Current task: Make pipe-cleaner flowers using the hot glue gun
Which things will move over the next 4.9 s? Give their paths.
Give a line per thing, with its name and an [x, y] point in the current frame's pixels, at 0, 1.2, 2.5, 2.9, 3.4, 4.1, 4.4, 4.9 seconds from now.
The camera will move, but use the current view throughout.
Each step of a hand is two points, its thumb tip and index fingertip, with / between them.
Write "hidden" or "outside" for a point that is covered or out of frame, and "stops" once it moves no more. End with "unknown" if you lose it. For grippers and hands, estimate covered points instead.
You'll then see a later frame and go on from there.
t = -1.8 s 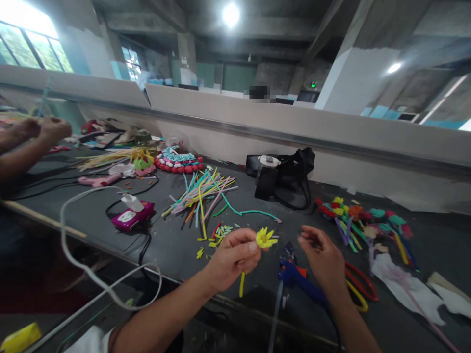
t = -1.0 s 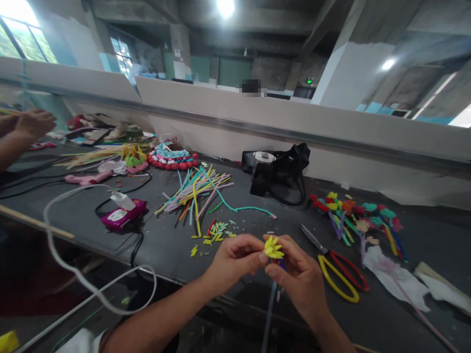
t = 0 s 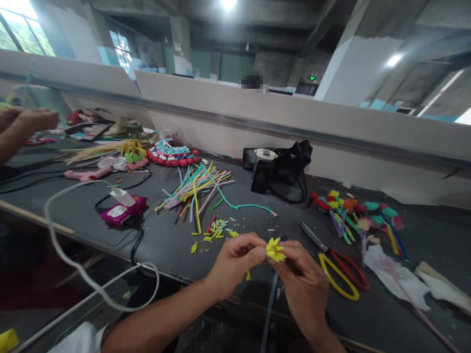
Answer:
yellow pipe-cleaner flower with stem: [274, 251] [251, 221] [243, 214] [248, 218] stops
blue hot glue gun: [283, 265] [283, 265] [328, 247] [289, 254] [289, 255] stops
left hand: [269, 250]/[270, 255] [248, 227]/[252, 233] [244, 222]/[246, 229] [248, 227]/[249, 233] stops
right hand: [272, 256]/[272, 255] [316, 235]/[317, 235] [327, 247]/[318, 239] [283, 262]/[271, 265] [279, 264]/[274, 267] [281, 262]/[278, 276] [280, 266]/[278, 278] [280, 271]/[276, 272]

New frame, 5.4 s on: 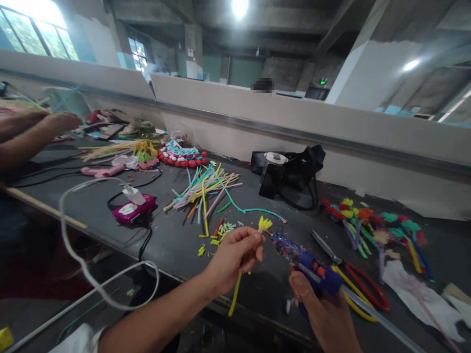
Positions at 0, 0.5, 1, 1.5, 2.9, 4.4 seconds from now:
yellow pipe-cleaner flower with stem: [263, 226] [264, 224] [261, 220] [253, 218] [268, 227] [286, 244]
blue hot glue gun: [309, 266] [309, 265] [306, 265] [303, 258] [307, 268] [307, 268]
small yellow pipe-cleaner petal: hidden hidden [247, 271] [247, 271] [292, 253] [291, 249]
left hand: [264, 234]/[264, 242] [261, 233]/[264, 242] [257, 227]/[261, 237] [250, 227]/[253, 232] [267, 234]/[269, 241] [285, 250]/[282, 258]
right hand: [293, 285]/[286, 283] [294, 283]/[289, 289] [290, 272]/[296, 270] [304, 269]/[305, 261] [298, 253]/[293, 249] [296, 251]/[297, 252]

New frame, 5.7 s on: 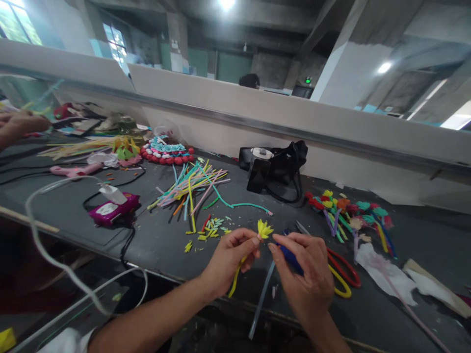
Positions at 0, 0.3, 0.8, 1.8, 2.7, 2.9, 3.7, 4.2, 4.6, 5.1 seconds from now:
yellow pipe-cleaner flower with stem: [264, 231] [266, 234] [249, 214] [238, 215] [257, 221] [254, 220] [263, 228] stops
small yellow pipe-cleaner petal: hidden hidden hidden hidden [257, 246] [259, 238] [265, 236] hidden hidden hidden
left hand: [261, 238]/[260, 243] [263, 241]/[262, 246] [247, 222]/[249, 230] [238, 225]/[238, 234] [261, 235]/[253, 241] [259, 233]/[253, 240] [261, 236]/[260, 245] [263, 238]/[263, 247] stops
right hand: [275, 245]/[276, 238] [274, 245]/[274, 240] [273, 246]/[271, 241] [238, 238]/[235, 237] [261, 240]/[261, 236] [260, 241]/[259, 239] [273, 239]/[271, 237] [272, 239]/[272, 239] stops

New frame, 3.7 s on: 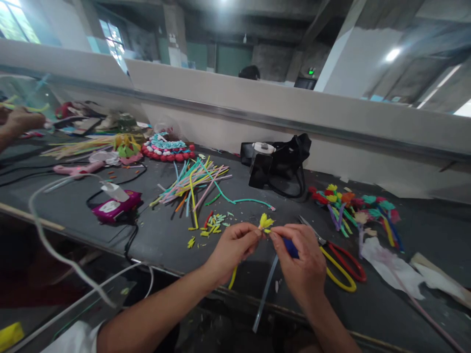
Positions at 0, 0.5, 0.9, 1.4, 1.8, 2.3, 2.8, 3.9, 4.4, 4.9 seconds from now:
right hand: [275, 234]/[273, 232] [274, 234]/[274, 234] [274, 234]/[273, 236] [273, 235]/[272, 237] [274, 235]/[273, 237] [277, 235]/[282, 226] [269, 235]/[269, 231] [273, 238]/[273, 234] [278, 238]/[276, 239] [276, 238]/[279, 230]

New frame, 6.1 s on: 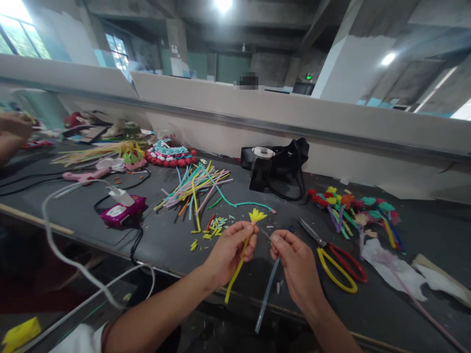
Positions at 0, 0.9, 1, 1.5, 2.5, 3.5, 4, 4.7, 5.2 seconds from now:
yellow pipe-cleaner flower with stem: [256, 217] [238, 204] [241, 205] [245, 208] [253, 214] [253, 214] [253, 214] [227, 198] [233, 201]
blue hot glue gun: hidden [288, 250] [289, 248] [312, 241] [291, 246] [289, 245] [290, 245] [276, 252] [256, 256]
left hand: [255, 226]/[257, 231] [239, 213]/[242, 217] [242, 215]/[245, 218] [244, 217]/[247, 221] [253, 222]/[256, 228] [253, 222]/[256, 228] [253, 223]/[254, 229] [226, 207]/[229, 212] [231, 212]/[234, 217]
right hand: [274, 235]/[271, 242] [300, 258]/[296, 236] [297, 257]/[295, 238] [303, 249]/[300, 247] [281, 261]/[281, 251] [282, 260]/[280, 252] [283, 261]/[279, 253] [280, 259]/[284, 253] [261, 241]/[256, 238]

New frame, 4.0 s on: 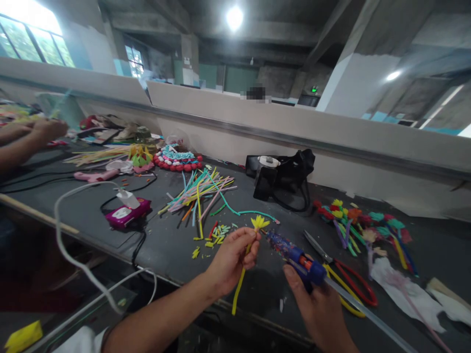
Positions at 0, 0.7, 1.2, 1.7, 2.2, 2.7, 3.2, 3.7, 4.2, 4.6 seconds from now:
yellow pipe-cleaner flower with stem: [259, 224] [234, 207] [239, 209] [243, 213] [250, 218] [252, 217] [253, 219] [259, 222] stops
blue hot glue gun: [300, 261] [282, 266] [265, 270] stops
left hand: [258, 233]/[259, 240] [232, 216]/[235, 220] [237, 220]/[240, 226] [242, 224]/[244, 228] [250, 228]/[250, 232] [252, 226]/[252, 231] [252, 227]/[252, 232] [261, 231]/[257, 236] [264, 236]/[257, 236] [264, 234]/[256, 236]
right hand: [288, 276]/[284, 267] [284, 273]/[288, 267] [265, 253]/[260, 249] [245, 245]/[242, 248] [258, 250]/[255, 248] [248, 255]/[248, 256] [262, 244]/[260, 249] [262, 246]/[261, 251] [261, 244]/[259, 237] [271, 239]/[268, 237]

